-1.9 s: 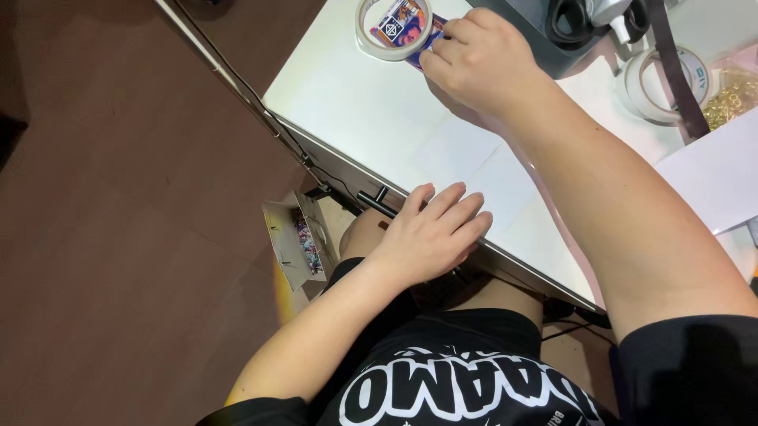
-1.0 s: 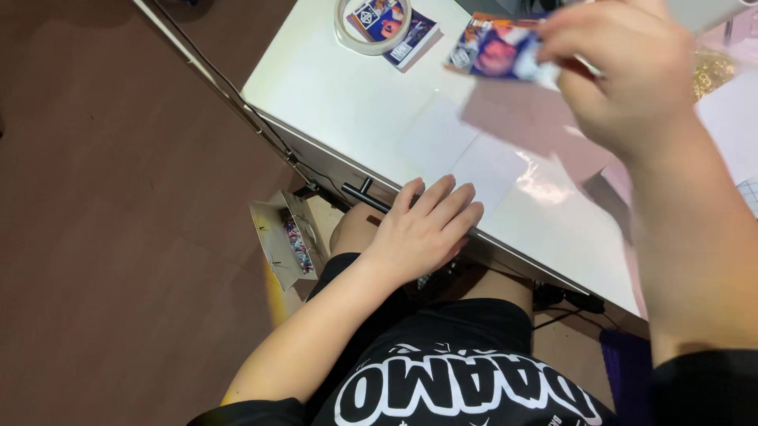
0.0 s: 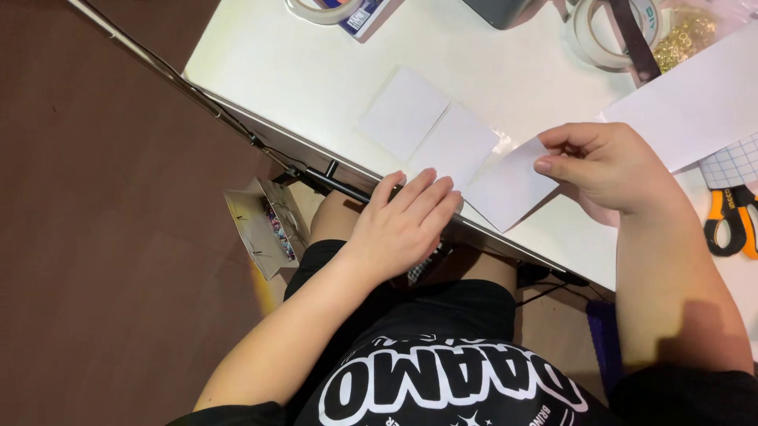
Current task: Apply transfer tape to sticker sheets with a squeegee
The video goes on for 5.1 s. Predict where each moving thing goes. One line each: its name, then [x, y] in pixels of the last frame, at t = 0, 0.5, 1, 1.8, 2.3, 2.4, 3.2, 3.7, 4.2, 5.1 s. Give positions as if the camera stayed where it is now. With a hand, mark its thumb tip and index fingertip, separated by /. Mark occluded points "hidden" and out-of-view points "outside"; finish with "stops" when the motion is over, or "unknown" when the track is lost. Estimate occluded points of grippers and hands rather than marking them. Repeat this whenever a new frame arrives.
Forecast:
left hand: [430, 219]/[453, 195] [428, 217]/[452, 205] [436, 219]/[454, 218] [445, 223]/[476, 213] [445, 222]/[476, 212] [444, 222]/[476, 211] [444, 222]/[475, 210] [447, 220]/[475, 210] [446, 223]/[476, 212] [445, 226]/[475, 218]
right hand: [539, 165]/[533, 146] [535, 164]/[525, 149] [532, 166]/[519, 150] [529, 167]/[516, 151] [529, 166]/[515, 151] [529, 167]/[513, 153] [524, 170]/[515, 151] [528, 165]/[513, 152] [467, 226]/[465, 137] [444, 214]/[417, 154]

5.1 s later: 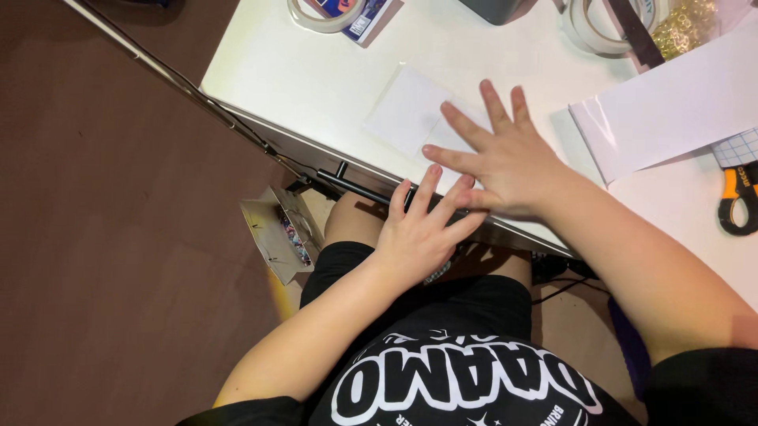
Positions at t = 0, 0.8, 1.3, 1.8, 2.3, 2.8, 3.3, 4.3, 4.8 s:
printed photo card with group picture: hidden [500, 194] [500, 194] [517, 194] [504, 180] [501, 174] [506, 179] [494, 172] [494, 172]
clear film strip with photo cards: [456, 142] [456, 142] [464, 144] [498, 129] [448, 140] [445, 144] [450, 147] [441, 144] [441, 144]
glossy white backing sheet: [669, 104] [669, 104] [669, 104] [669, 104] [669, 104] [669, 104] [669, 104] outside outside
left hand: [456, 218]/[484, 208] [453, 216]/[482, 201] [456, 224]/[483, 203] [454, 158]/[419, 95] [425, 173]/[385, 140] [399, 175]/[380, 148] [488, 175]/[491, 155] [473, 171]/[418, 92] [481, 163]/[420, 86]
right hand: [453, 205]/[424, 151] [418, 162]/[403, 122] [515, 99]/[440, 46] [647, 104]/[555, 92] [529, 165]/[530, 127] [528, 164]/[529, 131] [519, 162]/[515, 138] [558, 181]/[573, 143] outside

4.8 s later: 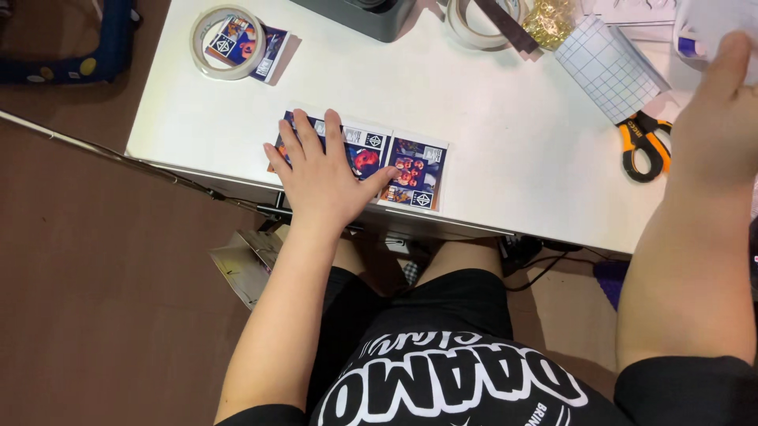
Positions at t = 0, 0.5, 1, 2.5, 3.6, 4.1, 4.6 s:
glossy white backing sheet: [717, 30] [656, 27] hidden hidden hidden hidden hidden
curled grid-lined backing paper: [608, 69] [608, 69] [589, 68] [576, 67] stops
left hand: [398, 168]/[328, 111] [395, 166]/[327, 112] [392, 165]/[329, 113] [389, 163]/[330, 112] [387, 166]/[329, 115] [388, 165]/[329, 114] [381, 169]/[323, 117]
right hand: [737, 43]/[725, 64] [677, 54]/[691, 19] [551, 143]/[560, 132] outside [757, 204]/outside unknown

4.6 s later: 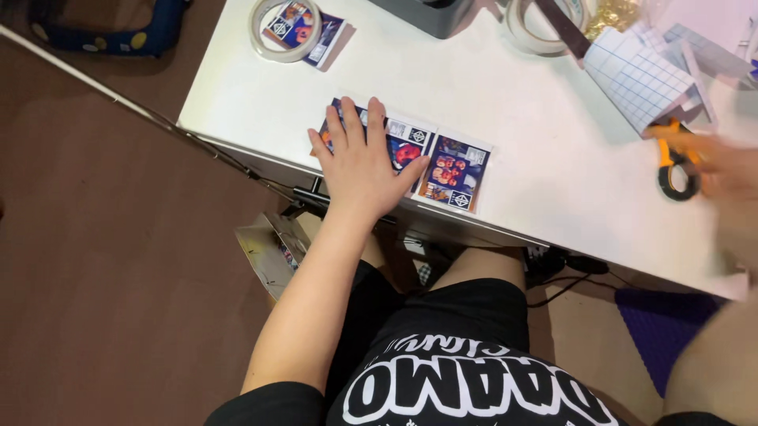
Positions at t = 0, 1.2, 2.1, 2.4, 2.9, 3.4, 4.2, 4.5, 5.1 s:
orange plastic squeegee: hidden [479, 195] [494, 203] [500, 180] [498, 176] [482, 185] [469, 175] [451, 170] [435, 187]
left hand: [424, 161]/[373, 103] [393, 148]/[372, 111] [453, 226]/[465, 205] [460, 237]/[469, 215] [464, 235]/[466, 214] [462, 235]/[465, 212] [462, 238]/[465, 213] [460, 238]/[463, 212] [460, 262]/[460, 248]

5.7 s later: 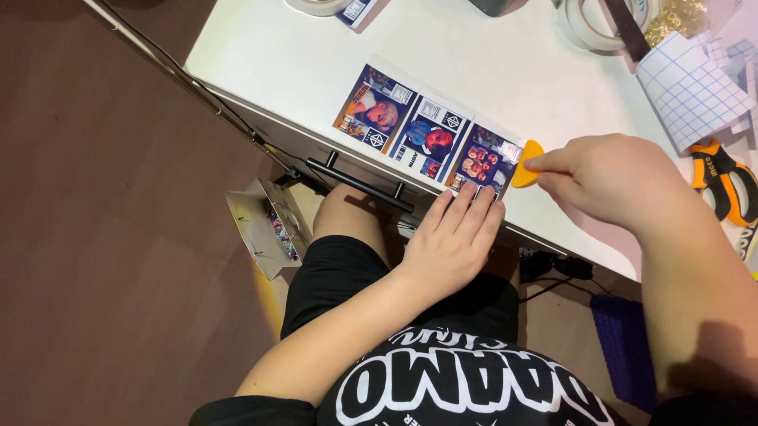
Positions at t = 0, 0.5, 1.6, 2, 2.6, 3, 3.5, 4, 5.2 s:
orange plastic squeegee: [528, 164] [476, 131] [550, 162] [486, 136] [419, 99] [480, 137] [407, 123] [415, 158] [335, 112]
left hand: [488, 227]/[499, 206] [488, 227]/[496, 204] [491, 228]/[497, 205] [489, 228]/[495, 205] [490, 229]/[496, 204] [463, 204]/[460, 168] [362, 88]/[371, 66] [356, 82]/[369, 66] [287, 57]/[309, 33]
right hand: [546, 175]/[532, 165] [492, 139]/[478, 135] [561, 164]/[550, 165] [501, 147]/[488, 139] [432, 112]/[430, 110] [494, 147]/[483, 140] [420, 136]/[413, 132] [427, 170]/[416, 163] [354, 121]/[350, 130]

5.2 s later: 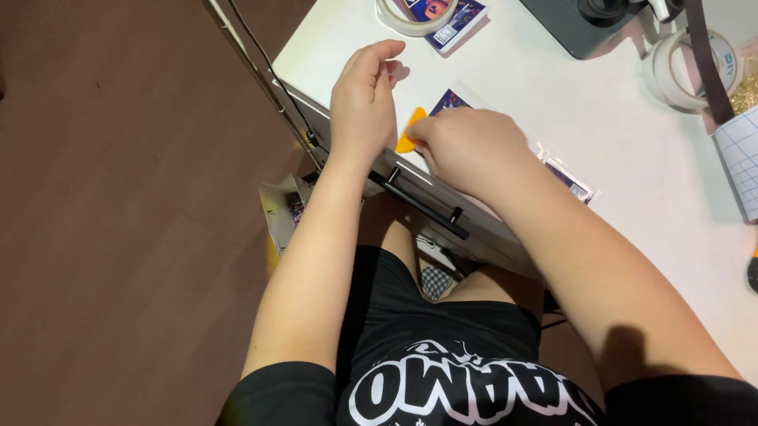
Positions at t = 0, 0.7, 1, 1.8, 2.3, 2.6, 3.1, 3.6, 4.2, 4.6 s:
orange plastic squeegee: [412, 131] [458, 142] [447, 133] [496, 130] [456, 91] [475, 101] [462, 89] [559, 157] [594, 188] [666, 168]
left hand: [376, 72]/[403, 51] [390, 71]/[412, 55] [392, 72]/[414, 55] [444, 114]/[442, 94] [434, 103]/[438, 71] [434, 106]/[447, 84] [435, 106]/[458, 78] [433, 102]/[454, 82] [564, 204]/[526, 131] [583, 241]/[578, 206]
right hand: [431, 143]/[422, 150] [467, 152]/[459, 147] [462, 141]/[449, 139] [504, 137]/[492, 134] [470, 98]/[460, 95] [486, 109]/[477, 104] [477, 99]/[467, 99] [571, 169]/[557, 162] [600, 205]/[599, 184] [649, 186]/[676, 164]

